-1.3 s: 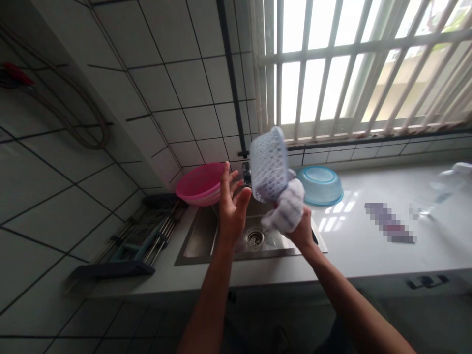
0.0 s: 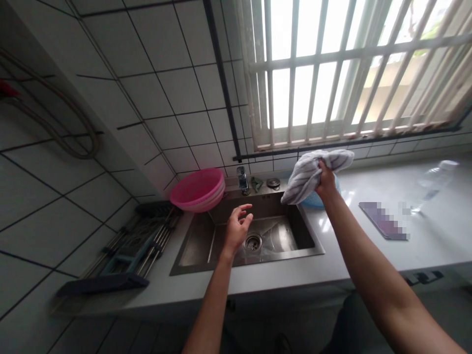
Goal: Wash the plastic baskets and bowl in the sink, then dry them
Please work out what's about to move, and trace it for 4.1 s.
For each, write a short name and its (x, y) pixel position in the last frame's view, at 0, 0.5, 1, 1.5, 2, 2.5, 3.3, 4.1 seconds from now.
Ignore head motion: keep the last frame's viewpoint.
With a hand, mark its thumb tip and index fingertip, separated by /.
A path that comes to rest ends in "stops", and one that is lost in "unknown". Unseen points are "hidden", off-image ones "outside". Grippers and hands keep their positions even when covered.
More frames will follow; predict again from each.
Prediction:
white striped towel: hidden (306, 179) (277, 206) (277, 195) (277, 181) (277, 165) (277, 197) (255, 206)
pink perforated plastic basket: (197, 188) (197, 188) (197, 188) (167, 167) (188, 172) (270, 209) (279, 217) (268, 215)
left hand: (253, 214)/(252, 207) (174, 198)/(171, 207) (185, 197)/(179, 199) (161, 190)/(154, 191) (209, 210)/(195, 204) (244, 222)/(245, 217) (260, 227)/(254, 208) (238, 213)/(243, 209)

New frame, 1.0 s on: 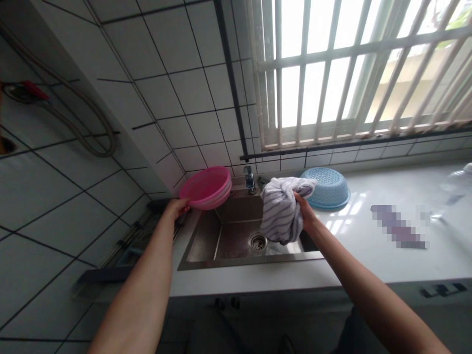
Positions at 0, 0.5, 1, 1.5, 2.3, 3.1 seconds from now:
white striped towel: (284, 206) (284, 195) (284, 181) (285, 165) (284, 198) (261, 206)
pink perforated plastic basket: (206, 186) (177, 165) (197, 171) (277, 210) (286, 218) (274, 215)
left hand: (194, 194)/(188, 197) (172, 187)/(165, 188) (217, 208)/(203, 202) (251, 221)/(251, 216) (266, 227)/(260, 207) (244, 212)/(249, 208)

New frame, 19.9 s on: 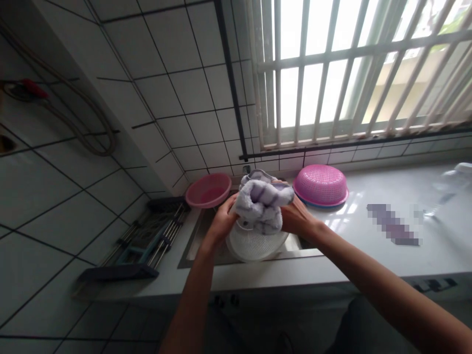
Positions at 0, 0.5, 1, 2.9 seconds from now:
white striped towel: (261, 202) (264, 192) (281, 197) hidden
translucent white plastic basket: (257, 225) (267, 238) (261, 237) (235, 212)
left hand: (243, 207)/(242, 197) (254, 217)/(258, 205) (251, 211)/(253, 188) (225, 211)/(225, 203)
right hand: (264, 214)/(259, 215) (270, 199)/(270, 200) (280, 200)/(283, 203) unknown

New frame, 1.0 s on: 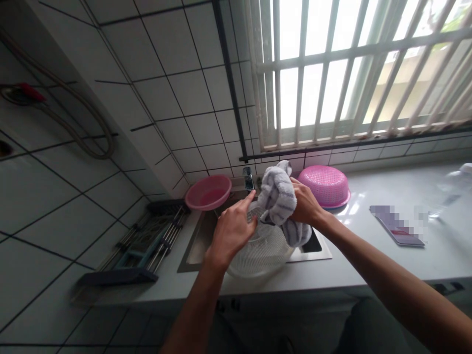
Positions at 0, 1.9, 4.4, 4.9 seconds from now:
white striped towel: (281, 200) hidden (251, 237) (272, 181)
translucent white plastic basket: (261, 241) (235, 216) hidden (239, 208)
left hand: (251, 214)/(253, 191) (224, 214)/(224, 206) unknown

